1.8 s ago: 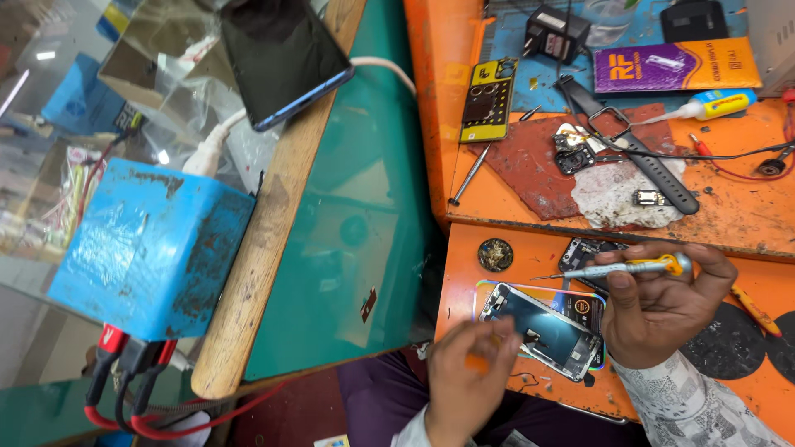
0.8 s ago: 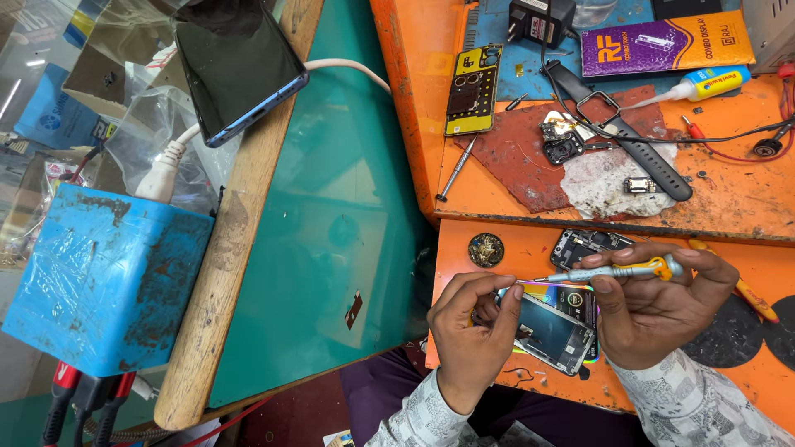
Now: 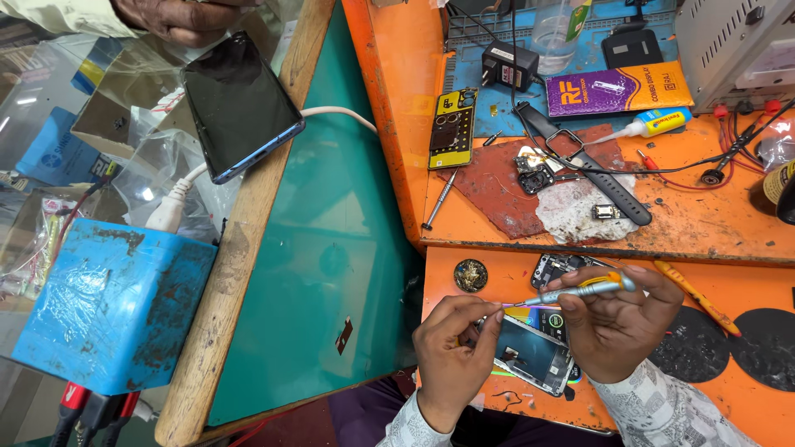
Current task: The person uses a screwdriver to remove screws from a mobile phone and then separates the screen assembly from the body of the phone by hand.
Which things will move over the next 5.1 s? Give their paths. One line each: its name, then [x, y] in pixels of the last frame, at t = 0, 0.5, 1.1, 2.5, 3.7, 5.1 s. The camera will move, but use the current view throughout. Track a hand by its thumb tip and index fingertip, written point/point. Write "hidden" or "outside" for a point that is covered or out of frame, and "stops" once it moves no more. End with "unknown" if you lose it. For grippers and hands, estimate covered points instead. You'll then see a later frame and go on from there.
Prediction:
silver and orange precision screwdriver: [579, 291] [580, 299] [588, 301] [587, 294] [582, 310] [509, 283]
phone screen assembly: [527, 354] [527, 354] [527, 354] [527, 354] [527, 354] [487, 338]
left hand: [496, 314]/[497, 306] [501, 320]/[503, 312] [504, 321]/[502, 311] [510, 327]/[502, 318] [505, 331]/[494, 315] [469, 329]/[452, 308]
right hand: [566, 296]/[624, 269] [576, 305]/[630, 272] [580, 306]/[641, 277] [585, 297]/[634, 270] [574, 312]/[628, 285] [503, 288]/[527, 263]

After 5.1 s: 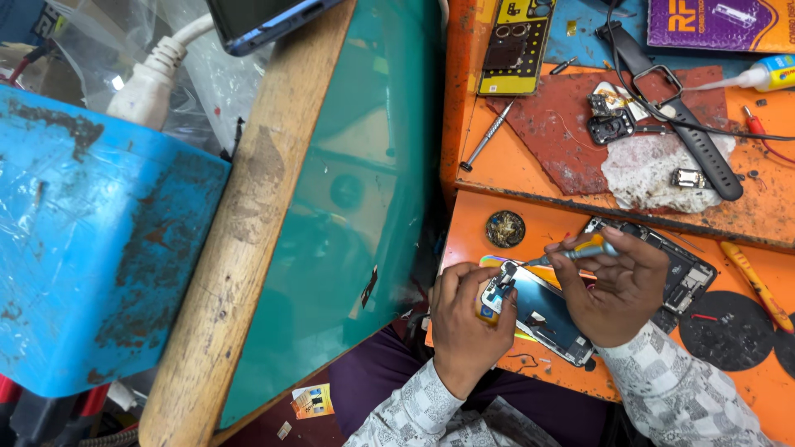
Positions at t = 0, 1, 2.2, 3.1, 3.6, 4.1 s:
silver and orange precision screwdriver: [574, 252] [546, 267] [555, 258] [552, 259] [543, 266] [533, 278]
right hand: [561, 256]/[607, 232] [528, 277]/[560, 247] [545, 260]/[584, 238] [538, 262]/[572, 240] [529, 270]/[562, 253] [525, 285]/[552, 271]

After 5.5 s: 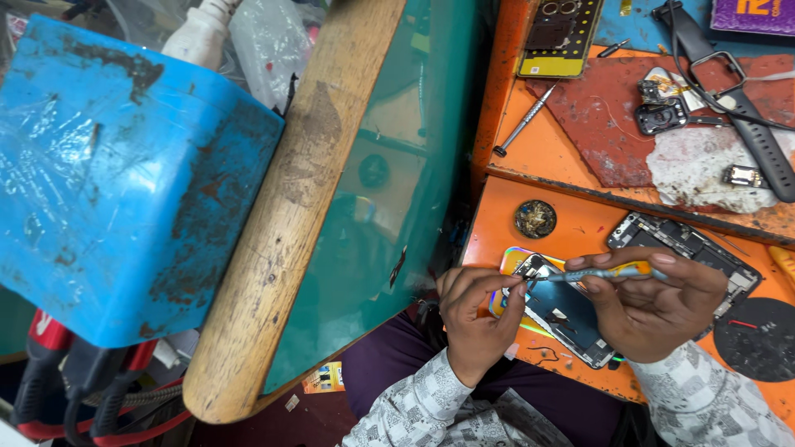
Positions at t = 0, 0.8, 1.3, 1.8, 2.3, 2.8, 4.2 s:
silver and orange precision screwdriver: [596, 273] [595, 272] [592, 267] [559, 279] [551, 278] stops
phone screen assembly: [562, 310] [562, 310] [559, 306] [546, 310] stops
left hand: [522, 285]/[514, 280] [523, 289]/[514, 284] [520, 298]/[503, 268] [528, 290]/[509, 258] stops
right hand: [593, 273]/[655, 254] [586, 277]/[648, 250] [585, 274]/[640, 246] [546, 292]/[587, 267] [538, 291]/[576, 266] [535, 291]/[573, 268] [533, 291]/[569, 272]

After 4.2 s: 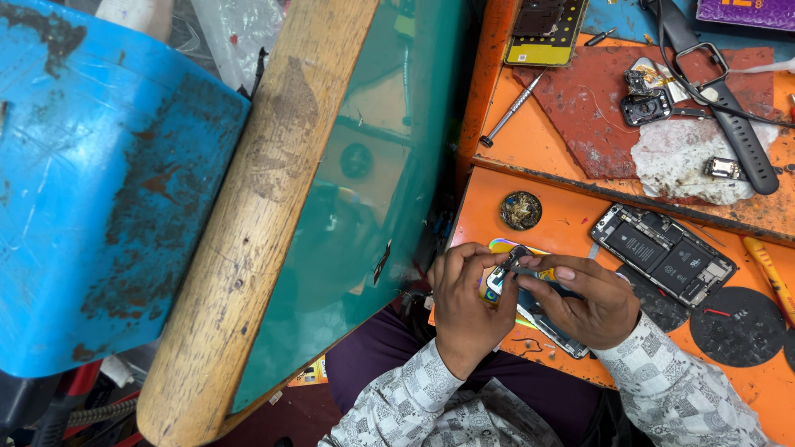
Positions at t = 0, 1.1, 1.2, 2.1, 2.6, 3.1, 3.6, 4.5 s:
silver and orange precision screwdriver: [539, 273] [529, 288] [528, 287] [527, 280] [529, 281] [531, 277] [527, 277] [584, 260]
right hand: [526, 284]/[563, 266] [516, 291]/[535, 279] [512, 292]/[535, 279] [521, 288]/[533, 277] [520, 292]/[537, 277] [535, 279]/[544, 267] [531, 284]/[537, 269] [597, 263]/[637, 241]

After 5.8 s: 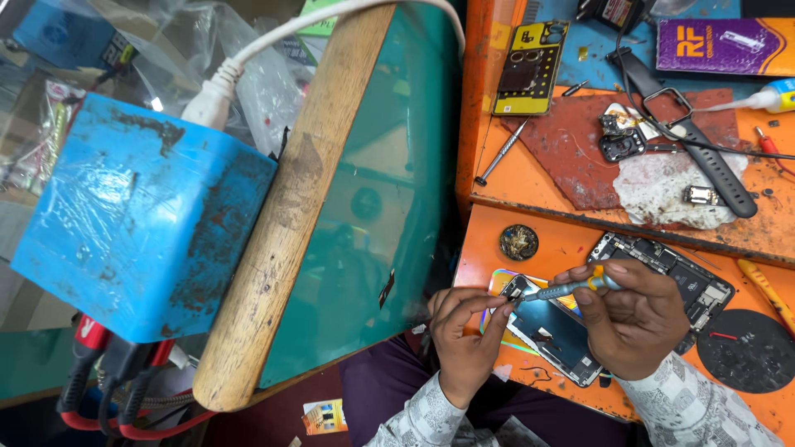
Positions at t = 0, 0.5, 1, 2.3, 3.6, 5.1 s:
silver and orange precision screwdriver: [566, 289] [567, 292] [561, 295] [565, 281] [541, 286] [522, 287]
phone screen assembly: [549, 330] [549, 330] [549, 330] [545, 326] [538, 322] [533, 326]
left hand: [509, 307]/[499, 301] [512, 309]/[504, 302] [513, 308]/[505, 302] [523, 310]/[504, 280] [515, 300]/[498, 289] [512, 300]/[495, 289]
right hand: [582, 290]/[609, 265] [582, 295]/[609, 273] [577, 298]/[604, 277] [570, 284]/[592, 266] [547, 292]/[566, 277] [521, 298]/[538, 279]

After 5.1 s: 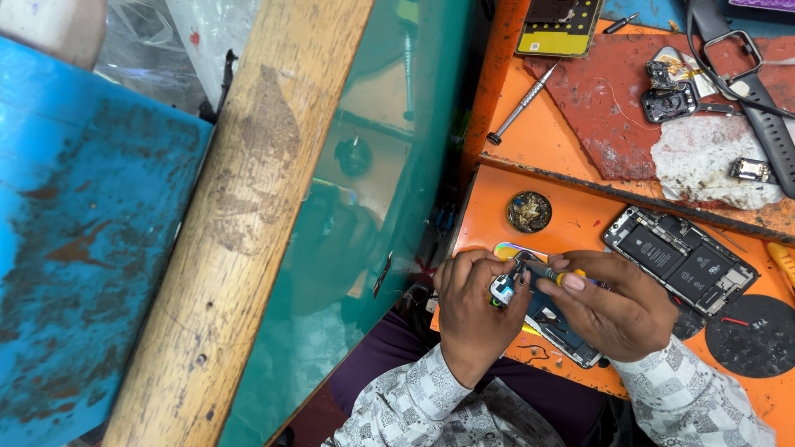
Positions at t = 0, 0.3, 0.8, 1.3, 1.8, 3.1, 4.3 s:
silver and orange precision screwdriver: [547, 273] [548, 273] [553, 275] [580, 263] [618, 246] [592, 269] [594, 268]
left hand: [523, 281]/[506, 267] [524, 280]/[506, 267] [524, 279]/[506, 267] [522, 279]/[506, 267] [514, 308]/[507, 257] [520, 283]/[510, 276] [523, 284]/[515, 277]
right hand: [541, 284]/[573, 269] [541, 283]/[572, 268] [544, 286]/[579, 273] [582, 270]/[625, 258] [633, 238]/[679, 225] [610, 266]/[658, 247] [611, 265]/[659, 245]

